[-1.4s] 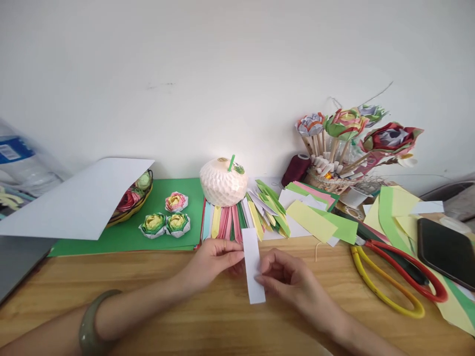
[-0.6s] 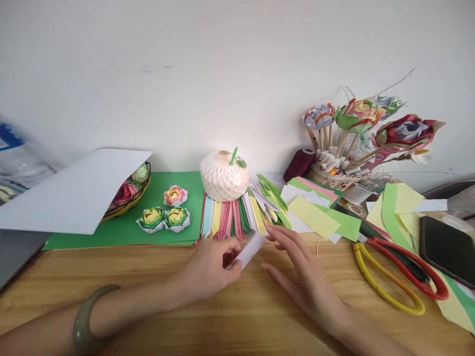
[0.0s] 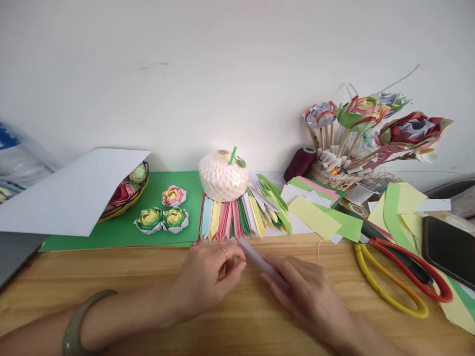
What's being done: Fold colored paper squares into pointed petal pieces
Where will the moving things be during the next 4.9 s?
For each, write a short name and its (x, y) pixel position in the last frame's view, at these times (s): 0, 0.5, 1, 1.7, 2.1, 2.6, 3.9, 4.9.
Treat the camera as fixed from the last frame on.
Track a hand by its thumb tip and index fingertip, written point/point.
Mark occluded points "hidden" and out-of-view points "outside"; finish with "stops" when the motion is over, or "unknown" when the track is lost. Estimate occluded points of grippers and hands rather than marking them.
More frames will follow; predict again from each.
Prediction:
white folded paper piece: (263, 264) (252, 276) (254, 273) (274, 283) (275, 285) (271, 285) (266, 262) (268, 260)
left hand: (238, 260)/(243, 262) (236, 260)/(246, 259) (229, 255)/(244, 262) (234, 277)/(246, 297) (235, 290)/(239, 308) (249, 302)/(247, 309) (246, 292)/(246, 292) (248, 292)/(248, 290)
right hand: (269, 275)/(260, 264) (270, 298)/(246, 294) (272, 295)/(252, 293) (276, 275)/(275, 291) (293, 280)/(283, 289) (281, 274)/(279, 284) (268, 275)/(271, 288) (268, 273)/(268, 285)

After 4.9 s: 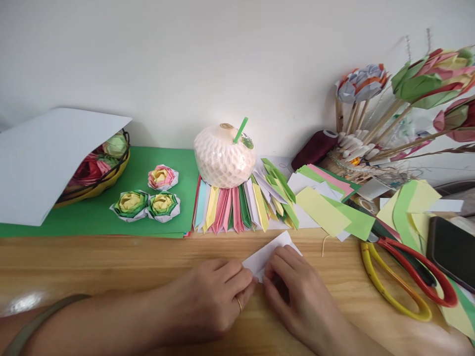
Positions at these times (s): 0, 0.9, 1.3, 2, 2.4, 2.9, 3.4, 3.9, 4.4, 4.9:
white folded paper piece: (271, 258) (274, 263) (275, 269) (275, 293) (276, 297) stops
left hand: (248, 294)/(246, 289) (250, 285)/(248, 276) (246, 273)/(248, 265) (246, 270)/(246, 269) (249, 279)/(252, 267) (247, 279)/(254, 268) (246, 275)/(255, 266) (243, 274)/(257, 267) (239, 272)/(255, 266) (228, 268)/(253, 267)
right hand: (271, 272)/(270, 286) (283, 296)/(260, 288) (271, 308)/(248, 282) (268, 259)/(269, 259) (270, 257)/(272, 268) (273, 260)/(261, 262) (275, 270)/(260, 267) (276, 269)/(259, 268) (291, 266)/(271, 268) (298, 275)/(284, 287)

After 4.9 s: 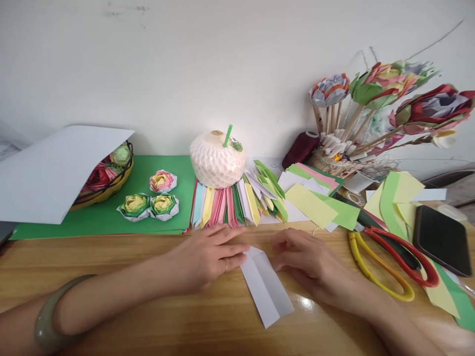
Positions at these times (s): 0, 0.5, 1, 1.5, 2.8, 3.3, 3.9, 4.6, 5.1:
white folded paper piece: (266, 285) (257, 259) (259, 257) (257, 255) (257, 255) (260, 283) (264, 285) stops
left hand: (224, 258)/(247, 257) (236, 262)/(252, 255) (242, 280)/(244, 277) (242, 284)/(236, 290) (243, 289)/(248, 278) (241, 268)/(240, 265) (241, 266)/(241, 265) (236, 266)/(248, 260) (241, 264)/(249, 258)
right hand: (286, 260)/(273, 271) (269, 271)/(261, 282) (264, 277)/(260, 285) (264, 269)/(265, 280) (271, 265)/(263, 277) (263, 294)/(242, 286) (263, 253)/(261, 258) (261, 250)/(254, 252) (261, 256)/(252, 256)

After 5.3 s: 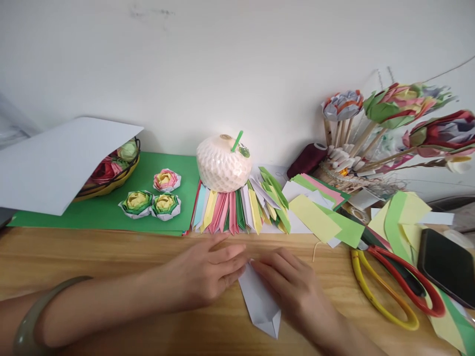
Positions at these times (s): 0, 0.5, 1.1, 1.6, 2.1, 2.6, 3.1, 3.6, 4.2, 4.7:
white folded paper piece: (260, 297) (259, 299) (259, 298) (262, 281) (253, 264) (254, 261) (253, 257) stops
left hand: (238, 277)/(247, 270) (238, 278)/(249, 268) (239, 276)/(247, 268) (236, 275)/(241, 268) (236, 270)/(229, 276) (240, 262)/(235, 273) (239, 261)/(237, 269) (239, 254)/(234, 267) (235, 254)/(233, 265) (237, 250)/(233, 263)
right hand: (262, 274)/(251, 270) (263, 278)/(252, 273) (262, 278)/(247, 267) (306, 283)/(289, 276) (282, 276)/(267, 264) (279, 273)/(273, 274) (275, 263)/(272, 274) (271, 262)/(271, 269) (268, 260)/(270, 268) (269, 257)/(271, 268)

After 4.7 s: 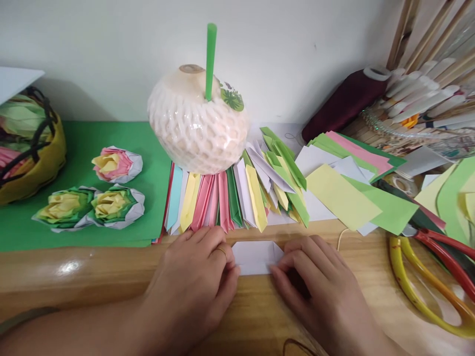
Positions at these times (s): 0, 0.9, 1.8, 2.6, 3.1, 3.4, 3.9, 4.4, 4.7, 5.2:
white folded paper piece: (255, 257) (253, 260) (255, 266) (247, 263) (234, 304) (252, 281) (252, 281) (249, 271) stops
left hand: (232, 257)/(228, 270) (229, 265)/(240, 268) (229, 289)/(240, 276) (223, 280)/(223, 271) (231, 294)/(242, 272) (232, 293)/(235, 283) (229, 281)/(221, 282) (227, 273)/(226, 281) (226, 269)/(225, 277) (227, 262)/(222, 274)
right hand: (278, 261)/(280, 274) (291, 267)/(281, 271) (293, 304)/(266, 277) (293, 321)/(266, 286) (271, 310)/(239, 286) (282, 305)/(264, 277) (281, 294)/(274, 287) (281, 280)/(273, 282) (279, 273)/(273, 281) (281, 269)/(276, 281)

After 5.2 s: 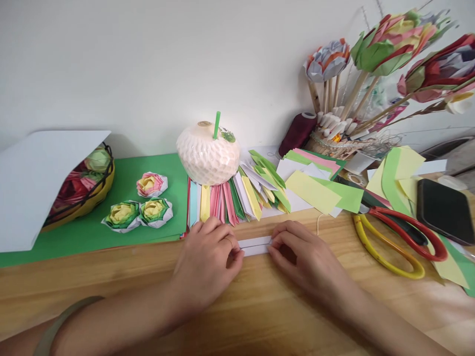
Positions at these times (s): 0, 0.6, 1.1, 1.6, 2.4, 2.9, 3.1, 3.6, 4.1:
white folded paper piece: (254, 246) (254, 246) (250, 246) (255, 246) (252, 247) (253, 248) (253, 249) (266, 250) (256, 246)
left hand: (238, 244)/(235, 254) (234, 246)/(234, 250) (238, 244)/(238, 249) (223, 277)/(233, 259) (214, 264)/(230, 261) (224, 263)/(238, 258) (229, 259)/(237, 260) (254, 254)/(252, 256) (237, 242)/(238, 246)
right hand: (276, 244)/(274, 254) (274, 243)/(277, 245) (272, 263)/(253, 251) (274, 264)/(255, 250) (273, 262)/(255, 251) (274, 262)/(255, 251) (276, 259)/(254, 253) (284, 256)/(270, 248) (273, 238)/(271, 244)

